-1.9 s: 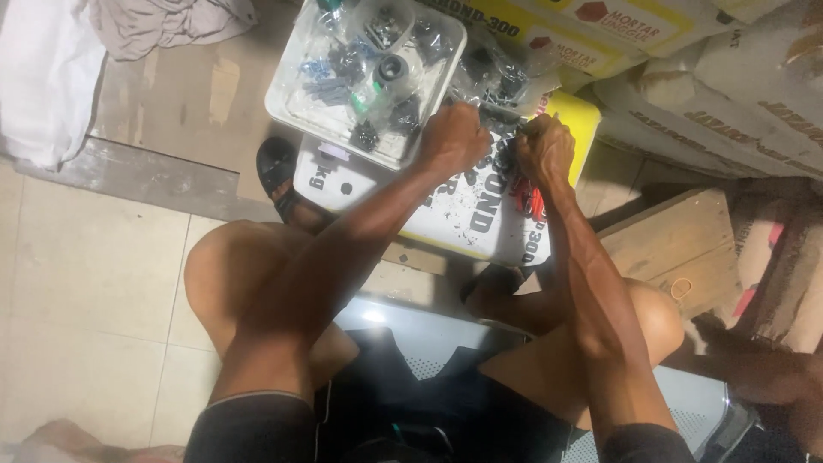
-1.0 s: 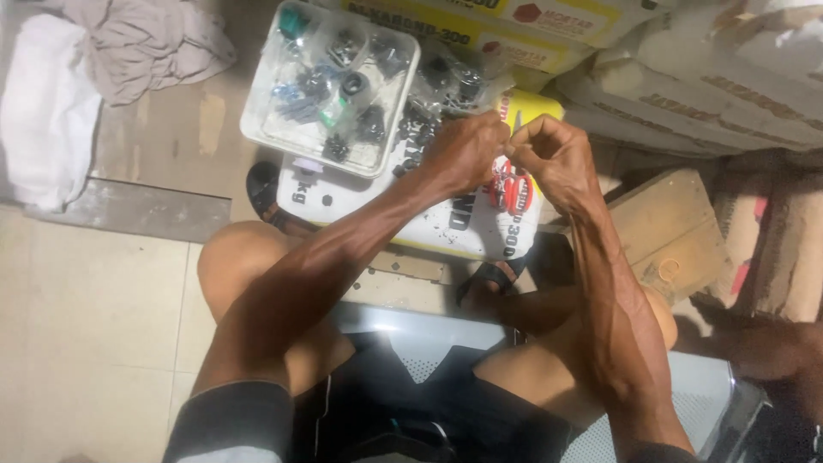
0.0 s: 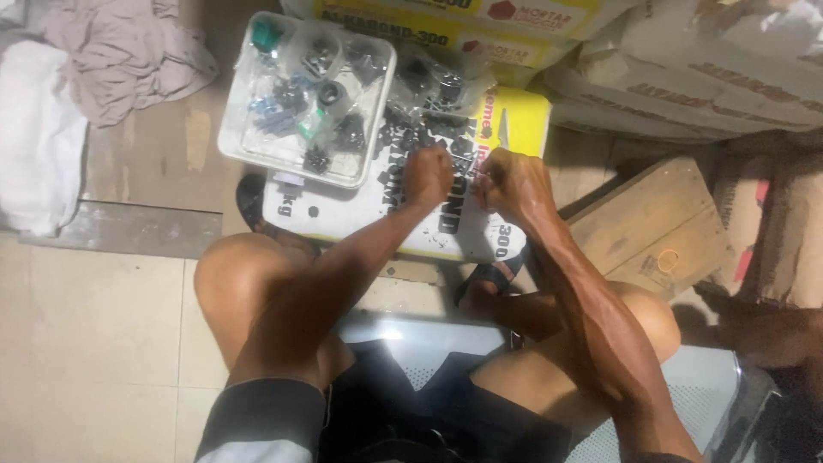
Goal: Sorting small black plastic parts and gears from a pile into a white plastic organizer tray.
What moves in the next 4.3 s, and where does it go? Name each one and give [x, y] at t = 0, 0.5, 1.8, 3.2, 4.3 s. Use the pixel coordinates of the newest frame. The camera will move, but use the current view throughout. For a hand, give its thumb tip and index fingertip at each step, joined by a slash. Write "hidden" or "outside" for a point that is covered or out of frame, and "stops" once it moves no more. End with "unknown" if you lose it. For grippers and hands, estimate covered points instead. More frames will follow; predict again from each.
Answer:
metal screw with black washer: [465, 158] [471, 159] [478, 127] [456, 123] hidden
left hand: [447, 166]/[455, 173] [420, 145]/[423, 150] [460, 122]/[458, 103] [446, 132]/[456, 126] [427, 178]/[430, 176]
right hand: [487, 184]/[479, 176] [484, 175]/[477, 167] [496, 139]/[493, 119] [446, 130]/[460, 129] [473, 159]/[472, 155]

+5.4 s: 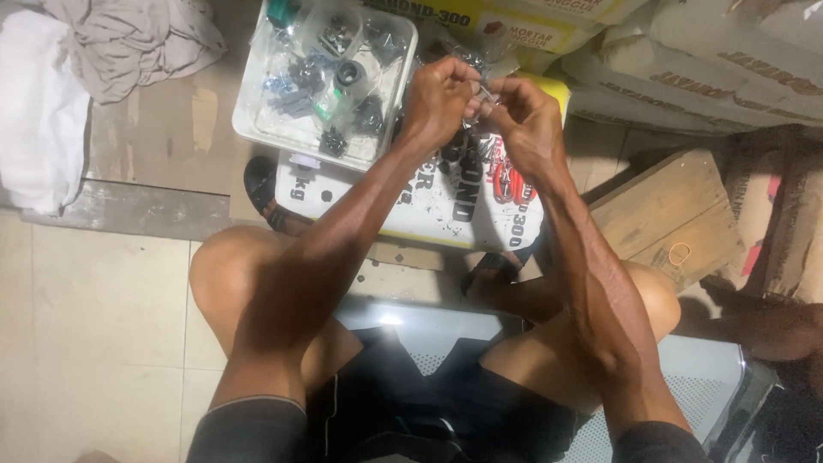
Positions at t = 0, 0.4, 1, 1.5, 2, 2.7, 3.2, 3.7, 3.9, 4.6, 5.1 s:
metal screw with black washer: [486, 93] [461, 123] hidden hidden hidden hidden hidden hidden hidden hidden hidden
metal screw with black washer: hidden hidden hidden [501, 138] [474, 126] [473, 123] hidden hidden hidden hidden hidden
metal screw with black washer: hidden hidden hidden hidden hidden hidden hidden hidden [470, 149] [497, 129] [489, 121]
left hand: [475, 84]/[479, 84] [451, 122]/[455, 128] [444, 153]/[446, 151] [448, 155]/[451, 150] [460, 116]/[463, 109] [468, 122]/[475, 118] [447, 157]/[450, 156] [451, 155]/[452, 158] [451, 171]/[452, 176] [492, 135]/[492, 129] [470, 108]/[468, 101]
right hand: [477, 105]/[483, 89] [466, 135]/[467, 124] [465, 160]/[464, 154] [511, 125]/[509, 122] [483, 139]/[477, 127] [478, 128]/[477, 117] [473, 128]/[481, 124] [476, 168]/[477, 162] [481, 159]/[480, 157] [500, 133]/[499, 127] [499, 113]/[513, 89]

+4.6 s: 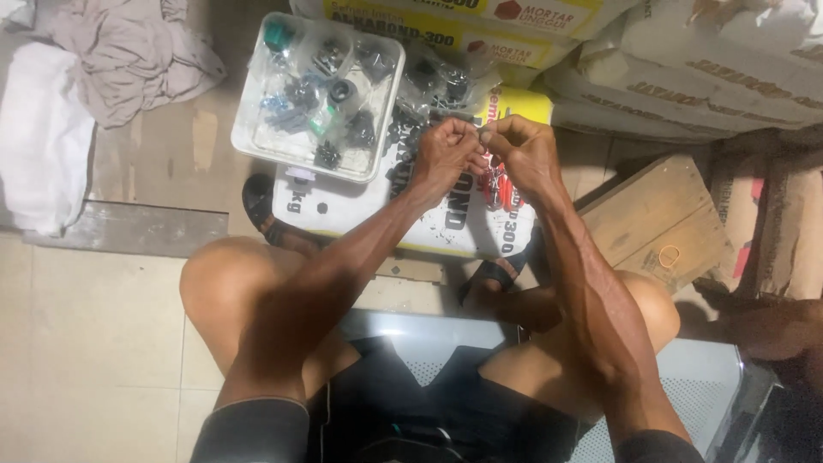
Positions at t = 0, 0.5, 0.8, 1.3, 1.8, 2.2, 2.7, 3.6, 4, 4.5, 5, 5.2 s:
metal screw with black washer: [481, 132] [474, 126] [465, 122] [469, 129] [457, 136] hidden hidden hidden hidden hidden hidden hidden
metal screw with black washer: hidden hidden hidden hidden hidden hidden hidden [465, 166] [464, 138] [469, 126] stops
left hand: [477, 139]/[477, 134] [456, 115]/[454, 109] [455, 120]/[451, 110] [457, 123]/[460, 117] [450, 133]/[454, 128] [438, 150]/[438, 148] [440, 190]/[438, 193] [469, 142]/[466, 138] [460, 111]/[458, 107] [448, 110]/[450, 105] [454, 115]/[462, 113] [460, 128]/[471, 126]
right hand: [484, 136]/[484, 131] [481, 116]/[493, 94] [475, 137]/[468, 122] [477, 140]/[469, 126] [462, 135]/[461, 106] [462, 143]/[468, 138] [469, 163]/[469, 164] [475, 168]/[477, 170] [469, 147]/[467, 134] [481, 132]/[479, 119] [477, 132]/[473, 122] [471, 131]/[468, 120]

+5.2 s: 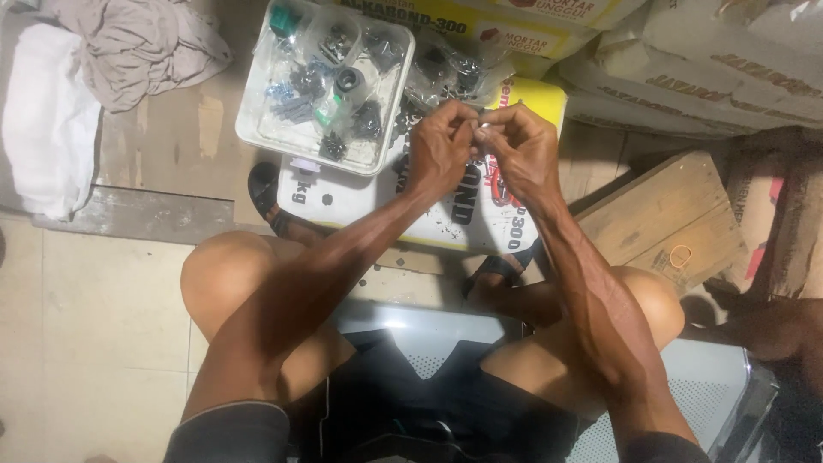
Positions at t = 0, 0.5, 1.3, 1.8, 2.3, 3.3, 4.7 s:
metal screw with black washer: hidden hidden [473, 152] [457, 136] [457, 134] hidden hidden
left hand: [470, 125]/[480, 123] [449, 157]/[454, 154] [456, 162]/[454, 169] [444, 132]/[448, 124] [444, 130]/[448, 124] [423, 162]/[428, 151] [455, 131]/[461, 130]
right hand: [481, 129]/[478, 117] [466, 135]/[474, 129] [486, 168]/[482, 160] [470, 150]/[460, 135] [469, 146]/[459, 137] [483, 151]/[480, 146] [483, 150]/[476, 151]

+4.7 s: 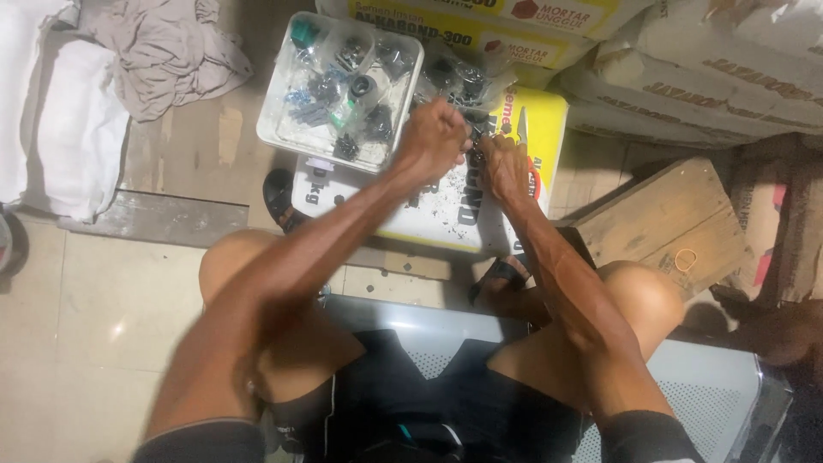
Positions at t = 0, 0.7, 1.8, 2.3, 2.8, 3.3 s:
right hand: [488, 153]/[482, 155] [481, 166]/[479, 158] [495, 167]/[489, 161] [486, 144]/[480, 127] [486, 143]/[475, 130] [479, 145]/[477, 135]

